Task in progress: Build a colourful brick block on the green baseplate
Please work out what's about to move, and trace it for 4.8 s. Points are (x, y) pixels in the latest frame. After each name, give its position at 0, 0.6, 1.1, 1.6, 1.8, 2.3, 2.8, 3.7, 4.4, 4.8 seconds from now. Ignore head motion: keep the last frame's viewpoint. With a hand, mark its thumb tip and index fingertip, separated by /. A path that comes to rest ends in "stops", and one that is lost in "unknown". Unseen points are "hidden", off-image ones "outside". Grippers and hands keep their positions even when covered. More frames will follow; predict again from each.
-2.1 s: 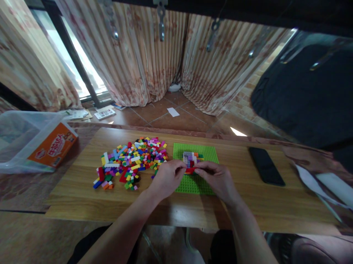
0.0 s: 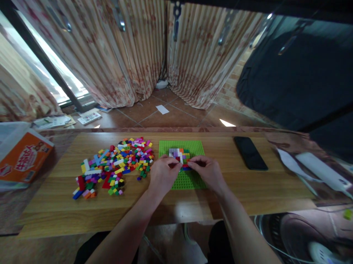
long red brick: (185, 166) (184, 166) (182, 174) stops
long red brick: (82, 183) (82, 183) (82, 183) (82, 183) (82, 183) (82, 183) (82, 181) (191, 155) (189, 157) (179, 159)
small green brick: hidden hidden hidden hidden hidden hidden hidden (192, 149) (188, 149) (175, 155)
left hand: (180, 164)/(181, 167) (180, 164)/(179, 170) (172, 156)/(175, 162) (194, 182)/(196, 177) (148, 224)/(154, 218) (76, 206)/(72, 200) (83, 186)/(85, 178) (187, 160)/(194, 159) (170, 154)/(173, 152) (177, 157)/(179, 160)
right hand: (188, 163)/(189, 163) (187, 162)/(188, 164) (198, 152)/(194, 155) (189, 164)/(187, 155) (183, 169)/(182, 157) (186, 170)/(183, 159) (192, 170)/(188, 165) (197, 158)/(191, 154) (190, 152)/(187, 156) (176, 160)/(175, 164)

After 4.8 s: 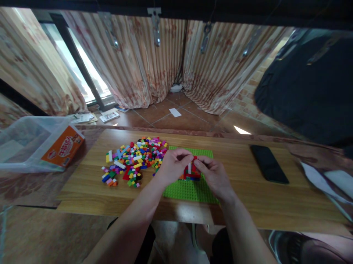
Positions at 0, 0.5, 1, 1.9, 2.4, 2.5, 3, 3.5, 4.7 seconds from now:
long red brick: (195, 160) (206, 159) (198, 160) (194, 163) (194, 162) (194, 162) (194, 164) stops
small green brick: (192, 156) (180, 155) (170, 154) hidden hidden hidden hidden hidden hidden
left hand: (195, 158)/(195, 161) (172, 155)/(174, 159) (167, 158)/(172, 156) (185, 161)/(192, 151) (184, 161)/(190, 152) (184, 162)/(190, 152) (184, 162)/(189, 153) (181, 161)/(187, 153) (185, 165)/(188, 154)
right hand: (194, 161)/(192, 164) (207, 158)/(210, 156) (196, 162)/(199, 162) (199, 162)/(199, 158) (194, 167)/(192, 157) (194, 168)/(192, 158) (195, 170)/(192, 160) (199, 166)/(195, 158) (193, 169)/(193, 164)

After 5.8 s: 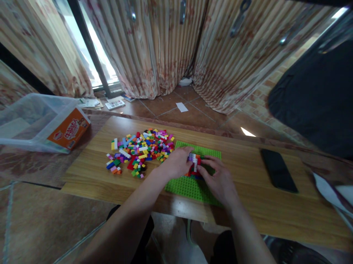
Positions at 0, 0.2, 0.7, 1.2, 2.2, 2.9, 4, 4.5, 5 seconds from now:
long red brick: (199, 161) (199, 161) (200, 163) (200, 163) (199, 162) (199, 163) (207, 162) (207, 161) (211, 159)
right hand: (198, 165)/(199, 163) (199, 164)/(199, 165) (201, 162)/(201, 168) (200, 164)/(200, 170) (197, 164)/(200, 165) (199, 163)/(201, 167) (209, 160)/(208, 157) (207, 167)/(206, 158) (209, 163)/(209, 154)

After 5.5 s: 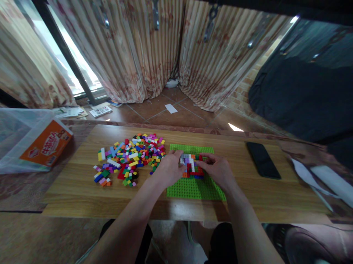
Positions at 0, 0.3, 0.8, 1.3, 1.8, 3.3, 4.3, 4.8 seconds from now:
small red brick: hidden hidden hidden hidden hidden (181, 151) (208, 152) (202, 154)
left hand: (183, 165)/(183, 154) (183, 165)/(183, 153) (183, 165)/(184, 154) (186, 163)/(185, 152) (153, 138)/(156, 134) (182, 152)/(183, 155) (187, 157)/(188, 162) (186, 156)/(187, 163)
right hand: (196, 161)/(199, 156) (196, 161)/(198, 156) (196, 161)/(197, 156) (216, 149)/(212, 157) (216, 150)/(212, 153) (190, 158)/(187, 151) (210, 154)/(206, 150) (204, 155)/(201, 152)

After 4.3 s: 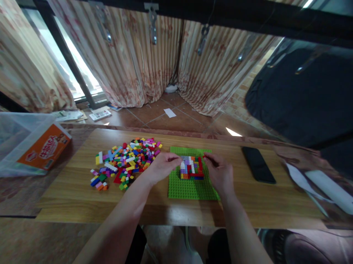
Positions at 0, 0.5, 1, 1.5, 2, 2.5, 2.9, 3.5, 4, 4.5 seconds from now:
small red brick: (204, 157) (198, 159) (194, 162) (197, 162) hidden hidden hidden hidden hidden hidden
left hand: (183, 161)/(184, 167) (183, 161)/(183, 167) (182, 162)/(183, 167) (181, 162)/(182, 167) (180, 162)/(182, 167) (179, 163)/(182, 167) (154, 147)/(159, 148) (145, 155)/(150, 154) (157, 154)/(156, 154) (186, 158)/(189, 159)
right hand: (206, 158)/(202, 155) (200, 160)/(198, 157) (196, 163)/(193, 164) (200, 162)/(197, 159) (196, 158)/(200, 153) (195, 159)/(200, 153) (213, 153)/(208, 155) (202, 158)/(201, 157) stops

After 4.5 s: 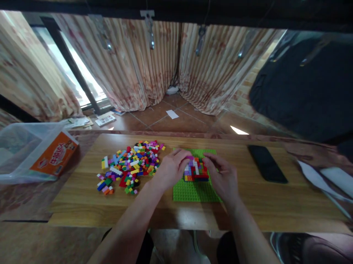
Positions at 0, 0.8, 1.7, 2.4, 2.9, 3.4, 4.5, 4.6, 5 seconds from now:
left hand: (189, 159)/(192, 160) (188, 163)/(191, 162) (188, 163)/(192, 162) (188, 163)/(191, 162) (187, 164)/(191, 162) (147, 151)/(153, 149) (136, 141)/(140, 137) stops
right hand: (206, 159)/(202, 156) (203, 167)/(200, 166) (209, 166)/(206, 167) (202, 170)/(201, 171) (201, 170)/(200, 172) (212, 162)/(210, 164) (153, 184)/(149, 182) (148, 183)/(143, 179) (140, 177)/(142, 176)

